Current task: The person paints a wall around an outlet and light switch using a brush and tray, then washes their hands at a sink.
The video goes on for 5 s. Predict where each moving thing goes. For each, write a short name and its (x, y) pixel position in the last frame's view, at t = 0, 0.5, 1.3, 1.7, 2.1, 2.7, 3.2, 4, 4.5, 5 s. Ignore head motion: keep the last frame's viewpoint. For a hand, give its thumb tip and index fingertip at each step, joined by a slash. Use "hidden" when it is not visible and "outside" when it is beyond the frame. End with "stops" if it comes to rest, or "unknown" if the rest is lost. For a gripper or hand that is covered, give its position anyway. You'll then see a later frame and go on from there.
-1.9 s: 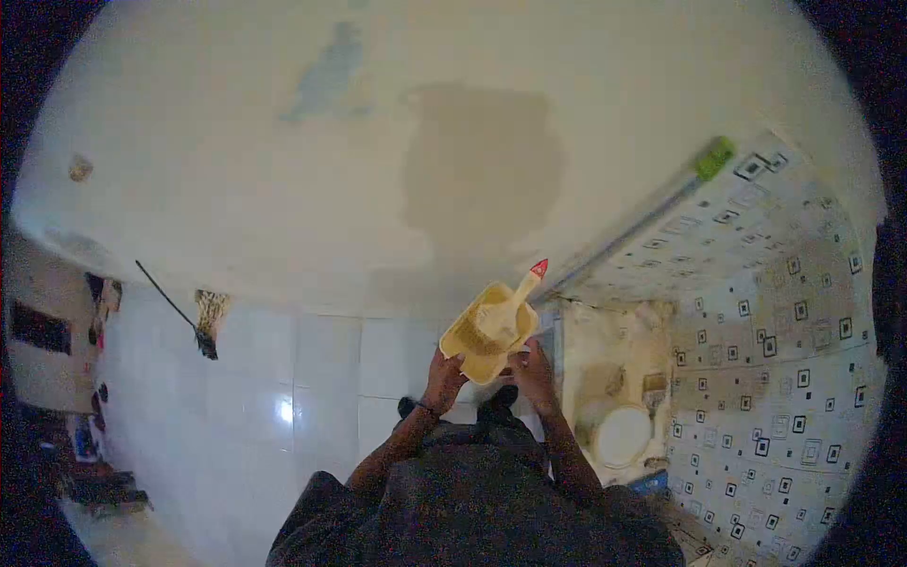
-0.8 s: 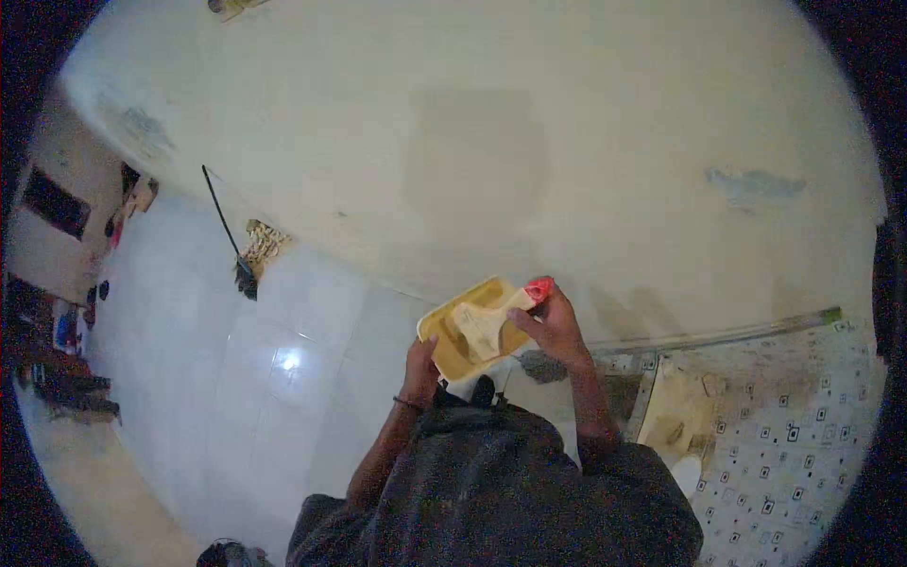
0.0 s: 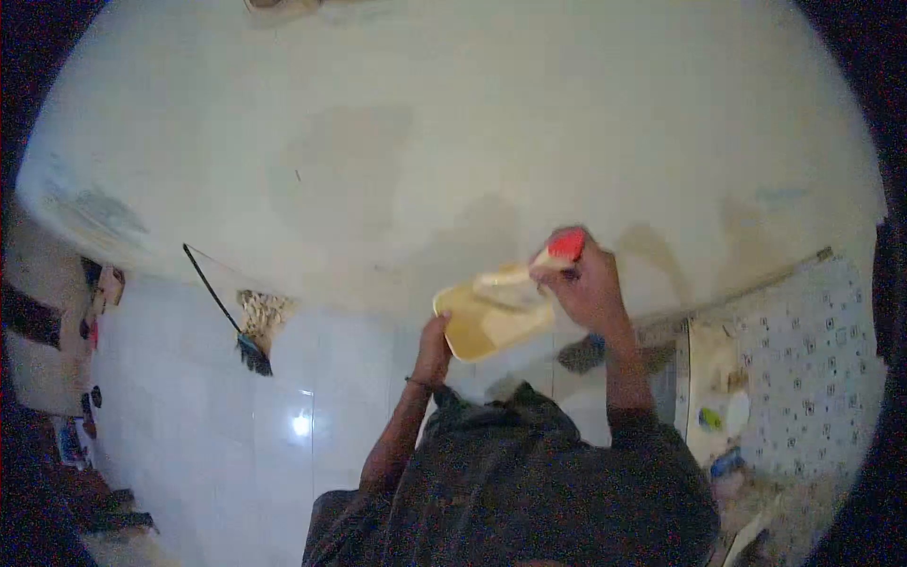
yellow plastic paint tray: (492, 316) (458, 283) (505, 310) (400, 302) (353, 297) (347, 288) (336, 290) (333, 312) (337, 304) (337, 315)
paintbrush with red-tipped handle: (529, 272) (489, 217) (522, 261) (375, 269) (280, 282) (285, 250) (267, 227) (274, 98) (291, 24) (349, 202)
left hand: (445, 313)/(462, 312) (410, 271)/(429, 267) (460, 297)/(472, 291) (342, 282)/(370, 271) (293, 284)/(323, 272) (294, 280)/(321, 269) (285, 285)/(312, 276) (289, 303)/(313, 303) (292, 300)/(315, 297) (291, 312)/(310, 310)
right hand: (534, 270)/(551, 245) (510, 207)/(535, 177) (533, 261)/(543, 239) (386, 279)/(393, 250) (285, 295)/(297, 250) (294, 256)/(294, 229) (275, 230)/(276, 203) unknown

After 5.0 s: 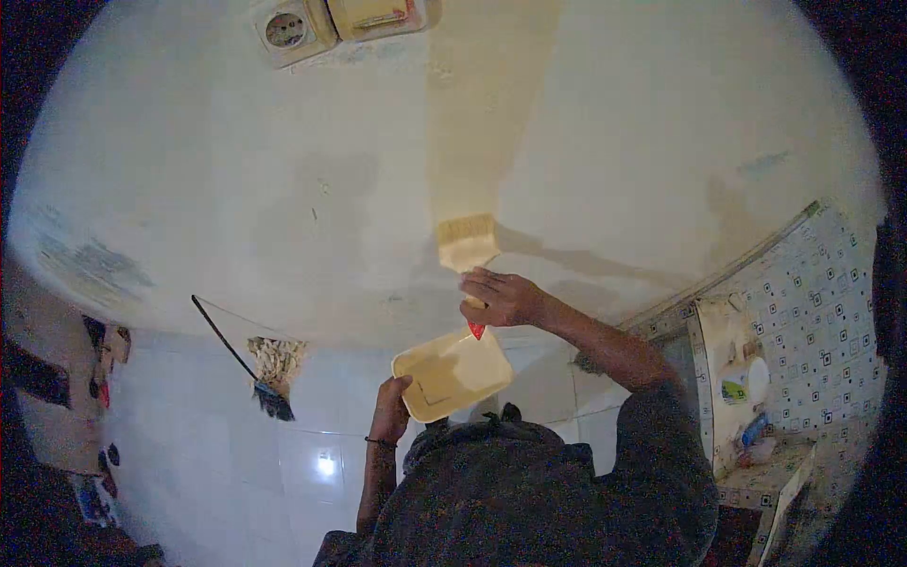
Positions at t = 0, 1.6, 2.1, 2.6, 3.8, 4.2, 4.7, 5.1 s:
yellow plastic paint tray: (452, 373) hidden (431, 422) (444, 421) (414, 394) (337, 390) (369, 365) (412, 379)
paintbrush with red-tipped handle: (471, 264) hidden (478, 34) (492, 168) (365, 217) (164, 177) (404, 90) (636, 138)

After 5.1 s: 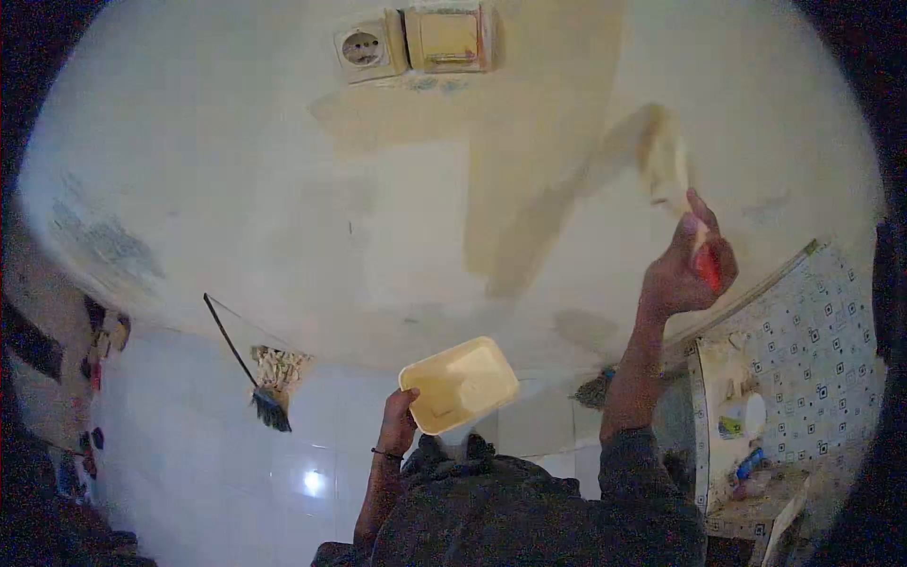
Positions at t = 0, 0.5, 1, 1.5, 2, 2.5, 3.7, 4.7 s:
yellow plastic paint tray: (459, 384) (377, 375) (272, 366) (360, 367) (365, 385) (279, 381) (287, 354) (321, 378)
paintbrush with red-tipped handle: (675, 191) (391, 160) (159, 203) (379, 179) (451, 195) (173, 212) (215, 182) (121, 112)
left hand: (412, 389)/(425, 383) (331, 378)/(347, 373) (249, 357)/(264, 356) (318, 364)/(335, 360) (321, 384)/(338, 379) (244, 384)/(262, 379) (252, 354)/(268, 351) (278, 378)/(296, 373)
right hand: (692, 207)/(698, 214) (369, 204)/(377, 180) (160, 239)/(151, 238) (384, 214)/(385, 207) (433, 227)/(438, 229) (184, 233)/(175, 230) (225, 206)/(222, 210) (119, 101)/(98, 116)

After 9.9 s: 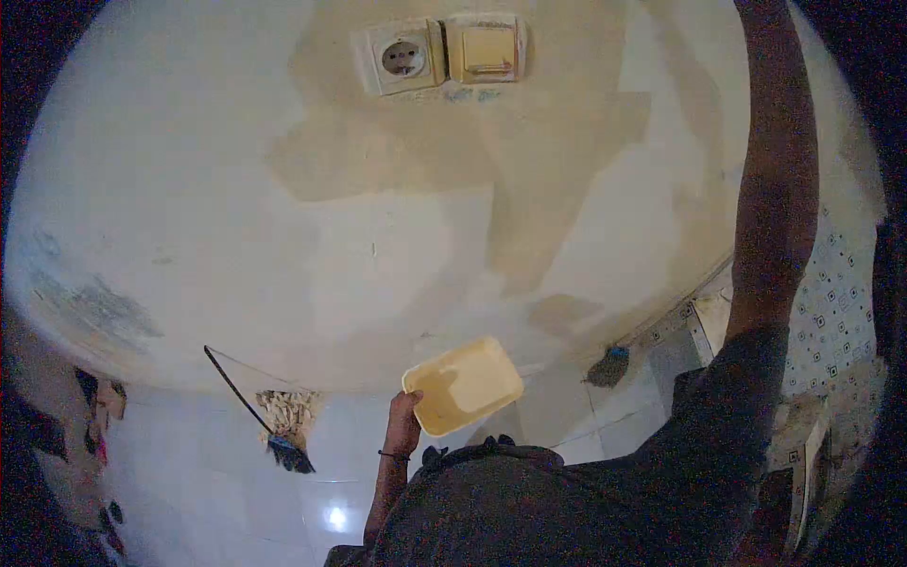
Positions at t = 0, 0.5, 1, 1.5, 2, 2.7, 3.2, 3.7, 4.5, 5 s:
yellow plastic paint tray: hidden (474, 386) (477, 380) (419, 401) (418, 372) (417, 406) (349, 410) (338, 420) (392, 416) (413, 416)
paintbrush with red-tipped handle: hidden (651, 58) (546, 243) (483, 199) (476, 241) (481, 278) (388, 249) (419, 353) (403, 318) (445, 369)

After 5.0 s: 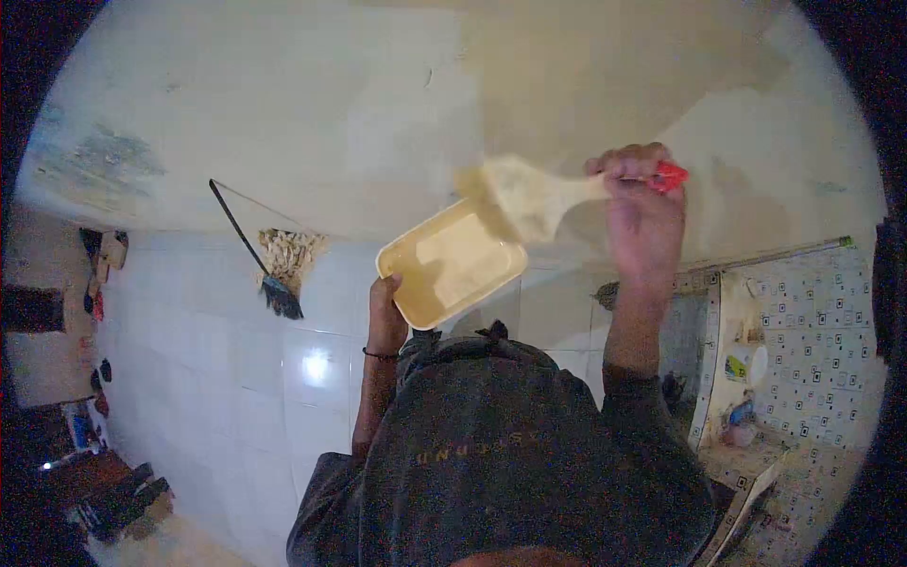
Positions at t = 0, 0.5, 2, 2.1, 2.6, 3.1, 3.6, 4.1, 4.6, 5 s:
yellow plastic paint tray: (451, 264) (475, 260) (491, 250) (492, 249) (488, 246) (487, 244) (486, 245) (483, 249) (476, 245) (460, 237)
paintbrush with red-tipped handle: (556, 193) (532, 229) (570, 210) (583, 201) (649, 169) (548, 225) (591, 204) (575, 211) (541, 220) (525, 218)
left hand: (394, 276)/(411, 263) (421, 267)/(436, 256) (435, 244)/(453, 241) (436, 245)/(454, 241) (429, 245)/(448, 239) (428, 242)/(446, 235) (427, 241)/(446, 234) (424, 247)/(442, 239) (416, 246)/(435, 239) (403, 240)/(424, 233)
right hand: (615, 186)/(643, 167) (562, 197)/(565, 194) (622, 192)/(618, 185) (642, 189)/(640, 181) (745, 200)/(745, 176) (584, 217)/(589, 206) (643, 205)/(651, 191) (609, 217)/(617, 201) (568, 228)/(577, 210) (555, 227)/(563, 208)

